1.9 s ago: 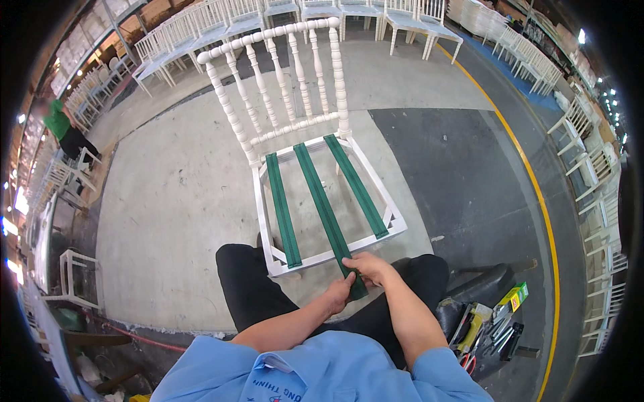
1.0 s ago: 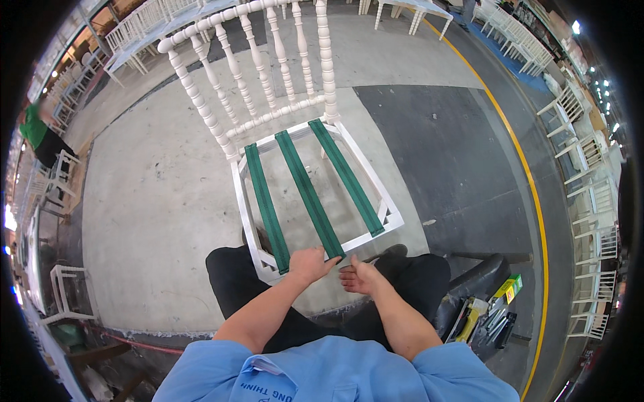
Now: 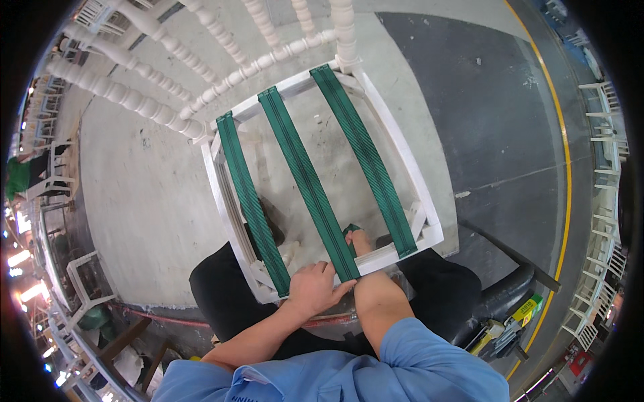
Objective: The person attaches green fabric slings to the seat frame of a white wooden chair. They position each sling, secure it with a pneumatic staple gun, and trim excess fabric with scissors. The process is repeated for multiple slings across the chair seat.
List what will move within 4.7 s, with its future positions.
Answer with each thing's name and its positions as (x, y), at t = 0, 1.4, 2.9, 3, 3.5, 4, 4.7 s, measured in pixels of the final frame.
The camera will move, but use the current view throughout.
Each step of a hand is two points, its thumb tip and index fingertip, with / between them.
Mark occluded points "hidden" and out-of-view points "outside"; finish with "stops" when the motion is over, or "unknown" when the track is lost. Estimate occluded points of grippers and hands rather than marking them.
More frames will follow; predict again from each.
green fabric sling: (310, 186) (334, 168) (326, 173) (325, 172) (326, 173) (328, 169) (322, 171)
yellow pneumatic staple gun: (487, 337) hidden (383, 331) (377, 318) (374, 306) (364, 309) (412, 354)
left hand: (351, 284)/(329, 271) (351, 255)/(354, 251) (352, 248)/(359, 249) (351, 249)/(358, 251) (351, 251)/(359, 255) (353, 247)/(362, 252) (361, 262)/(349, 241)
right hand: (353, 226)/(348, 231) (355, 254)/(353, 251) (372, 310)/(379, 297) (364, 297)/(372, 289) (362, 289)/(372, 283) (354, 294)/(361, 291) (405, 330)/(403, 321)

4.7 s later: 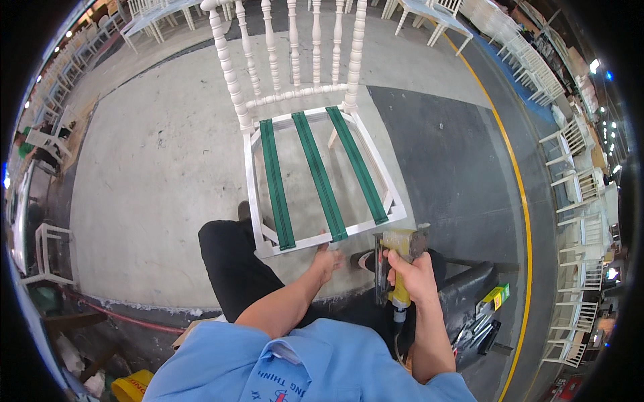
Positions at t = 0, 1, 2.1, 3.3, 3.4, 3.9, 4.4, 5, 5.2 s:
green fabric sling: hidden hidden hidden hidden hidden hidden (324, 233) (334, 246) (350, 256)
yellow pneumatic staple gun: (399, 263) (366, 245) (472, 286) (456, 319) stops
red-handled scissors: hidden hidden (454, 349) (467, 352) (459, 327) (369, 236) (364, 240) (456, 353) (457, 351)
left hand: (343, 249)/(332, 239) (335, 213)/(342, 218) (329, 238)/(326, 233) (324, 221)/(331, 227) (325, 219)/(333, 225) (329, 224)/(337, 231) (325, 222)/(333, 223) (335, 247)/(329, 242) (347, 264)/(341, 258)
right hand: (389, 253)/(386, 253) (350, 241)/(355, 245) (474, 274)/(471, 273) (455, 354)/(474, 340) (448, 327)/(468, 309) (379, 247)/(371, 231) (370, 245)/(360, 233) (446, 357)/(461, 352) (448, 355)/(461, 347)

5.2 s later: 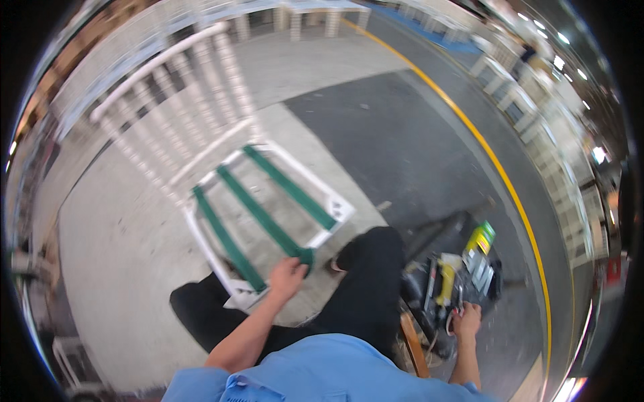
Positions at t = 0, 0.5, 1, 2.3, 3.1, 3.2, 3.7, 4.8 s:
green fabric sling: (305, 258) (275, 238) (255, 249) (250, 226) (253, 225) (249, 222) (254, 227) (254, 225)
yellow pneumatic staple gun: (444, 280) (444, 280) (444, 280) hidden hidden hidden hidden (224, 168)
red-handled scissors: (460, 306) (442, 296) stops
left hand: (304, 266)/(298, 263) (270, 245)/(275, 246) (241, 243)/(244, 243) (223, 193)/(218, 192) (228, 194)/(214, 182) (226, 192)/(211, 179) (226, 194)/(210, 178) (229, 198)/(213, 180)
right hand: (455, 313)/(465, 299) (284, 259)/(284, 253) (272, 259)/(269, 253) (228, 186)/(228, 184) (217, 177)/(220, 175) (224, 173)/(224, 169) (463, 271)/(466, 270) (227, 170)/(234, 171)

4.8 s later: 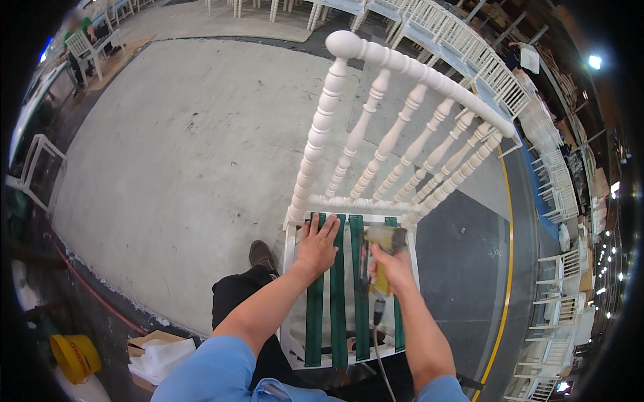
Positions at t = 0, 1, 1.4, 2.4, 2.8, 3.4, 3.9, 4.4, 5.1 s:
white wooden chair: (355, 216) (349, 214) (350, 215) (349, 213) (349, 214) (355, 208) (358, 195) stops
green fabric sling: (339, 296) (336, 295) (337, 294) (338, 296) (338, 296) (330, 281) (341, 274) (336, 272) (334, 274)
yellow pneumatic staple gun: (381, 256) (357, 239) (357, 240) (352, 239) (359, 239) outside outside outside outside
left hand: (335, 249)/(337, 220) (335, 248)/(337, 220) (335, 243)/(327, 231) (332, 239)/(328, 235) (338, 243)/(328, 235) (338, 208)/(345, 212) (343, 314)/(349, 324) (339, 332)/(347, 338) (335, 340)/(338, 344)
right hand: (372, 245)/(372, 246) (344, 226)/(347, 232) (346, 227)/(348, 234) (342, 228)/(344, 235) (350, 228)/(352, 234) (473, 394)/(468, 392) (430, 401)/(421, 401) (446, 394)/(454, 388) (327, 335)/(324, 339)

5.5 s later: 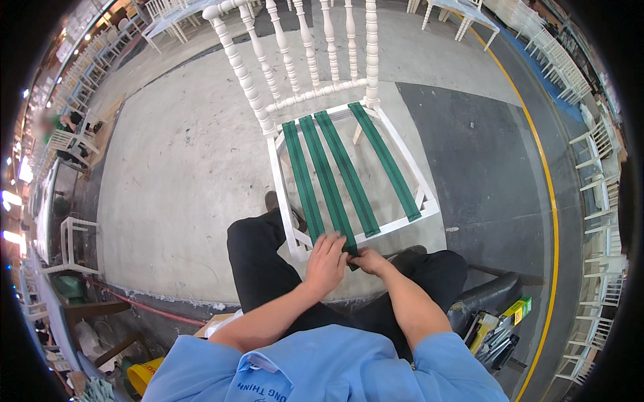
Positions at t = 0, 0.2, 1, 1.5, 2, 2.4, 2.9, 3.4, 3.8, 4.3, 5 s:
green fabric sling: (328, 186) (326, 179) (325, 179) (324, 194) (318, 203) (313, 211) (326, 199) (320, 184) (332, 185) (338, 184) (344, 184)
yellow pneumatic staple gun: (481, 331) (481, 331) (481, 331) (481, 331) (481, 331) (481, 331) (481, 331) (479, 335) (491, 335) (385, 263) (366, 258)
left hand: (349, 259)/(343, 240) (354, 249)/(355, 218) (353, 253)/(354, 225) (346, 272)/(347, 276) (336, 258)/(337, 261) (337, 258)/(339, 260) (341, 241)/(345, 244) (340, 227)/(344, 230) (342, 229)/(349, 232) (345, 229)/(352, 234) (353, 228)/(361, 232)
right hand: (345, 259)/(348, 260) (346, 254)/(348, 253) (354, 228)/(336, 231) (351, 216)/(336, 217) (351, 222)/(338, 224) (351, 228)/(339, 230) (358, 239)/(351, 246) (479, 341)/(488, 342) (482, 340)/(490, 329) (373, 262)/(376, 258) (354, 259)/(361, 257)

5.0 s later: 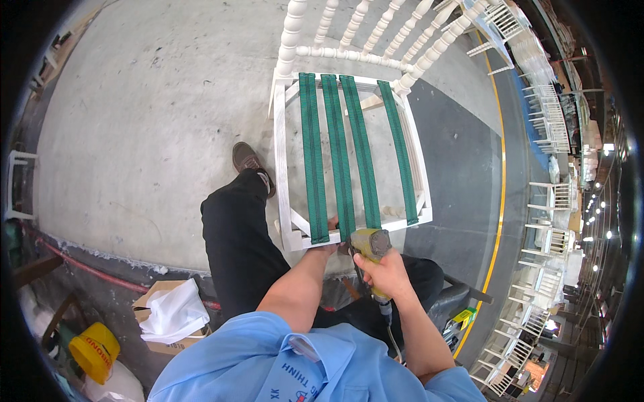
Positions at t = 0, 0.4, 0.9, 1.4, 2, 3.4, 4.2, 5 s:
green fabric sling: (340, 161) (339, 158) (335, 164) (340, 157) (339, 154) (331, 169) (329, 176) (332, 179)
yellow pneumatic staple gun: (370, 259) (372, 264) (404, 274) (379, 255) (371, 255) (415, 333) (425, 337) hidden
red-handled scissors: (410, 361) (410, 361) (410, 361) (410, 361) (410, 361) (410, 361) (434, 344) (344, 248)
left hand: (338, 211)/(347, 218) (337, 212)/(347, 219) (340, 268)/(337, 265) (349, 207)/(349, 217) (347, 208)/(349, 216) (321, 245)/(315, 227) (309, 227)/(311, 236) (318, 237)/(322, 240)
right hand: (356, 257)/(359, 254) (357, 258)/(359, 258) (396, 266)/(392, 264) (366, 250)/(366, 246) (357, 251)/(359, 248) (421, 334)/(414, 339) (426, 348)/(443, 334) (346, 256)/(343, 238)

